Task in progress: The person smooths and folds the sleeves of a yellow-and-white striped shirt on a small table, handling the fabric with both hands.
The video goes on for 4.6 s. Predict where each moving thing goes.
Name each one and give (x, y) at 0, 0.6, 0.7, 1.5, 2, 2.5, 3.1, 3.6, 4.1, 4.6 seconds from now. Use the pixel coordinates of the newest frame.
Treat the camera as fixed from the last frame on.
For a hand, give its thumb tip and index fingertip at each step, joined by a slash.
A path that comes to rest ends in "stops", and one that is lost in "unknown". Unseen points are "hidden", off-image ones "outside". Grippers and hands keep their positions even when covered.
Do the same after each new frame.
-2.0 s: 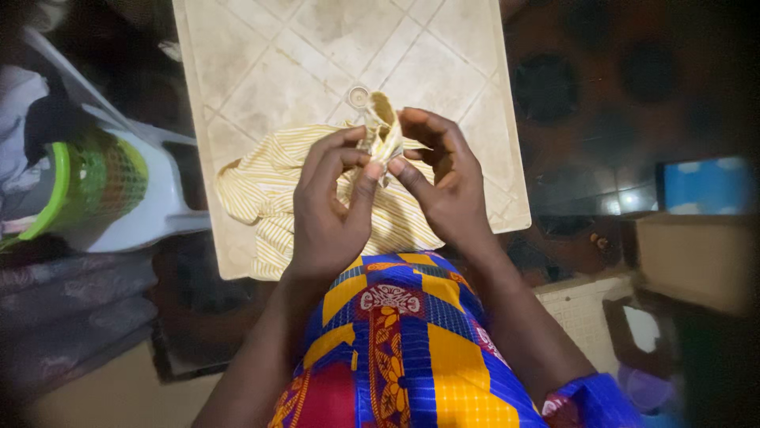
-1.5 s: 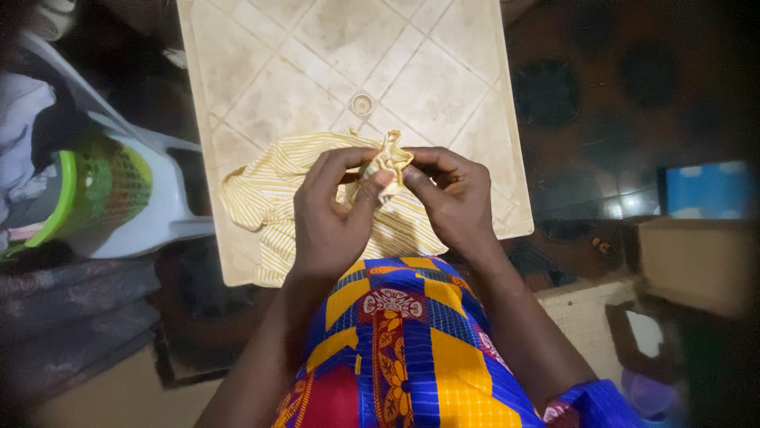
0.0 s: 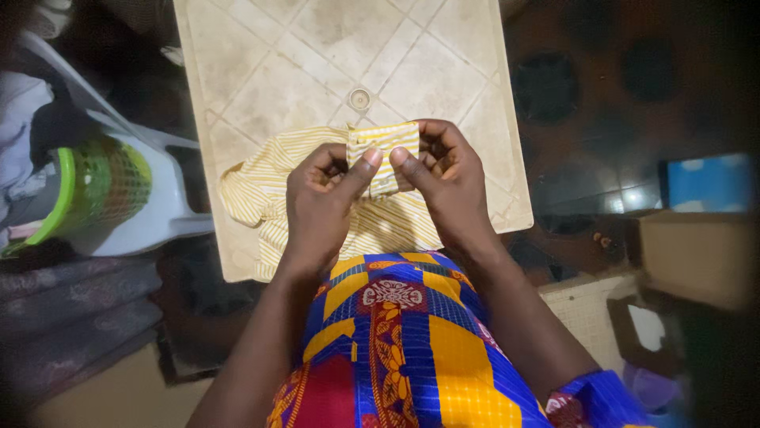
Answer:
left hand: (371, 157)/(371, 160) (374, 160)/(381, 171) (376, 163)/(380, 174) (355, 149)/(376, 160) (354, 151)/(363, 158) (367, 152)/(374, 158) (360, 144)/(358, 167) (346, 145)/(362, 154) (367, 154)/(370, 166) (389, 174)/(382, 173)
right hand: (398, 154)/(407, 136) (389, 160)/(395, 151) (387, 163)/(395, 157) (375, 170)/(380, 162) (398, 153)/(424, 115) (419, 143)/(415, 137) (388, 159)/(400, 135) (395, 154)/(405, 123) (394, 163)/(396, 159) (405, 158)/(410, 129)

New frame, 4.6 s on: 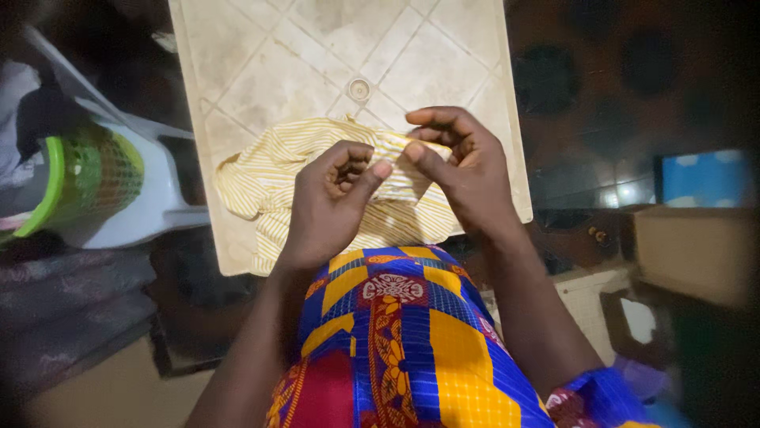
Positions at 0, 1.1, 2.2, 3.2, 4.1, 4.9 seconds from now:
left hand: (391, 167)/(384, 165) (389, 165)/(393, 152) (373, 147)/(375, 135) (380, 158)/(383, 158) (359, 146)/(369, 131) (371, 150)/(363, 140)
right hand: (409, 150)/(414, 121) (424, 132)/(434, 112) (409, 153)/(413, 137) (391, 167)/(395, 149) (410, 149)/(424, 119) (410, 158)/(420, 147)

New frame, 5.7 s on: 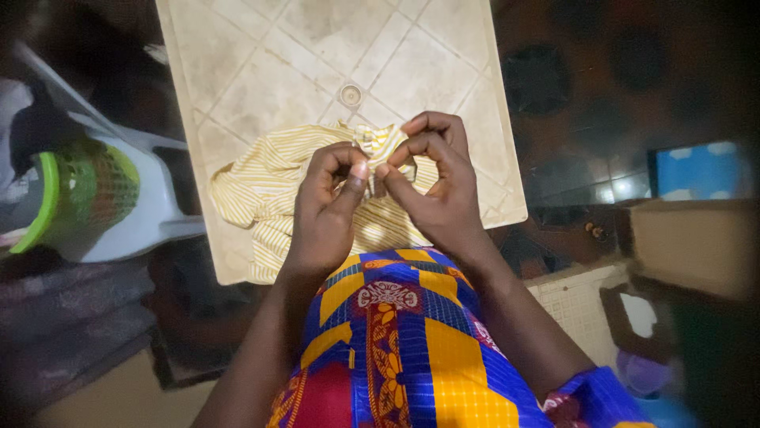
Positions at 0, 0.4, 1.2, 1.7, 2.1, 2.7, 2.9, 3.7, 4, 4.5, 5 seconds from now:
yellow-and-white striped shirt: (365, 215) (363, 214) (369, 222) (353, 188) (357, 186) (346, 184) (347, 183) outside outside (295, 62) (284, 69)
left hand: (366, 166)/(366, 166) (353, 156)/(350, 149) (394, 188)/(388, 172) (350, 146)/(346, 133) (350, 129)/(324, 73) (276, 162)/(267, 156) (243, 152)/(234, 138) (199, 0)/outside (190, 36)/outside (297, 189)/(274, 177) (308, 170)/(294, 167)
right hand: (381, 172)/(395, 163) (395, 159)/(410, 123) (403, 149)/(419, 110) (415, 135)/(432, 98) (412, 105)/(408, 80) (641, 59)/(630, 44) (638, 54)/(652, 34) (679, 36)/(678, 20) (586, 118)/(592, 95) (488, 190)/(488, 181) (482, 196)/(488, 186)

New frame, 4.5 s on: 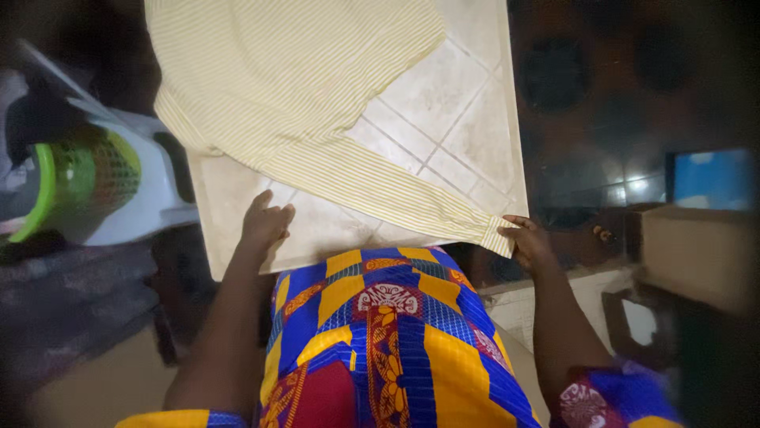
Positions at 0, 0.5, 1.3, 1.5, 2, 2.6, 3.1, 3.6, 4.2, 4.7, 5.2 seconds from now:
yellow-and-white striped shirt: (291, 77) (280, 85) (296, 70) (294, 58) (258, 11) outside (274, 7) (278, 9) (301, 18) (303, 29) (274, 17)
left hand: (291, 210)/(268, 195) (303, 190)/(289, 186) (261, 151)/(255, 161) (251, 134)/(251, 145) (229, 64)/(209, 58) (259, 55)/(256, 45) (321, 96)/(323, 53) (316, 77)/(325, 54) (353, 93)/(354, 64) (358, 101)/(357, 62) (319, 83)/(320, 46)
right hand: (494, 221)/(495, 209) (487, 224)/(494, 212) (412, 61)/(409, 72) (413, 45)/(415, 52) (371, 94)/(379, 69) (398, 149)/(425, 130) (353, 122)/(380, 93) (362, 112)/(389, 91) (426, 156)/(457, 136) (397, 144)/(426, 119) (422, 148)/(451, 132)

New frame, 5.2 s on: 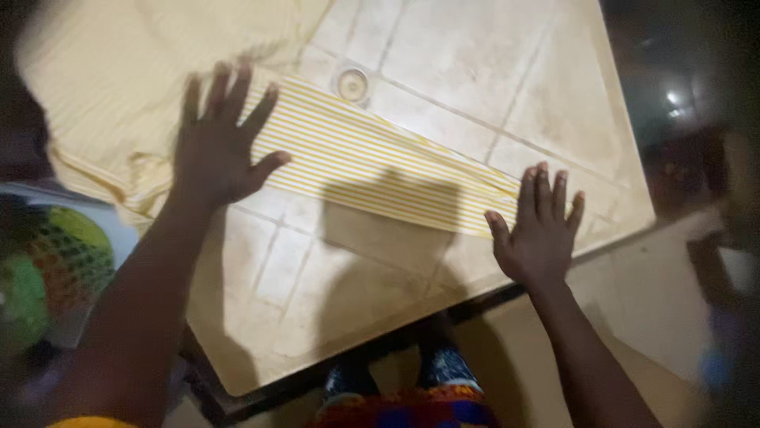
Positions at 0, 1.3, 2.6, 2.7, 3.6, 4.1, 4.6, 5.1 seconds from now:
yellow-and-white striped shirt: (166, 65) (157, 62) (203, 64) (205, 52) (163, 63) (273, 124) (275, 143) (285, 160)
left hand: (291, 155)/(273, 84) (299, 156)/(279, 84) (312, 224)/(331, 247) (321, 239)/(330, 249) (159, 206)/(178, 215) (228, 274)/(232, 285) (132, 247)/(125, 264) (62, 74)/(37, 79)
right hand: (490, 211)/(533, 169) (441, 214)/(479, 153) (472, 348)/(455, 337) (469, 327)/(458, 325) outside (463, 182)/(459, 145) (471, 111)/(486, 114) outside

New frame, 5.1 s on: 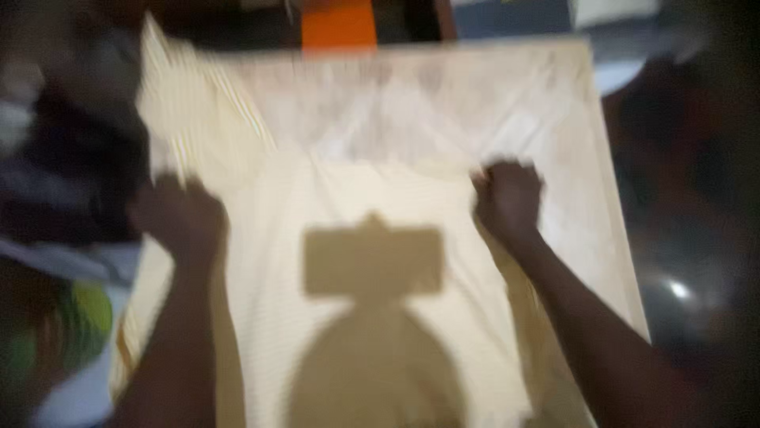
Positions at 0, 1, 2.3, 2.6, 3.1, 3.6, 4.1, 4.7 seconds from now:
yellow-and-white striped shirt: (350, 291) (424, 291) (402, 258) (401, 256) (403, 256) (400, 255) (397, 254) (408, 270)
left hand: (195, 176)/(173, 176) (399, 180)/(392, 136) (275, 132)/(264, 130) (283, 119)/(266, 129) (341, 201)/(313, 172) (357, 273)/(321, 227) (383, 333)/(346, 289) outside
right hand: (474, 173)/(488, 172) (520, 249)/(539, 218) (510, 262)/(536, 221) (506, 263)/(535, 222) (506, 263)/(534, 222) (499, 272)/(524, 234) (557, 300)/(582, 261) (569, 350)/(606, 354)

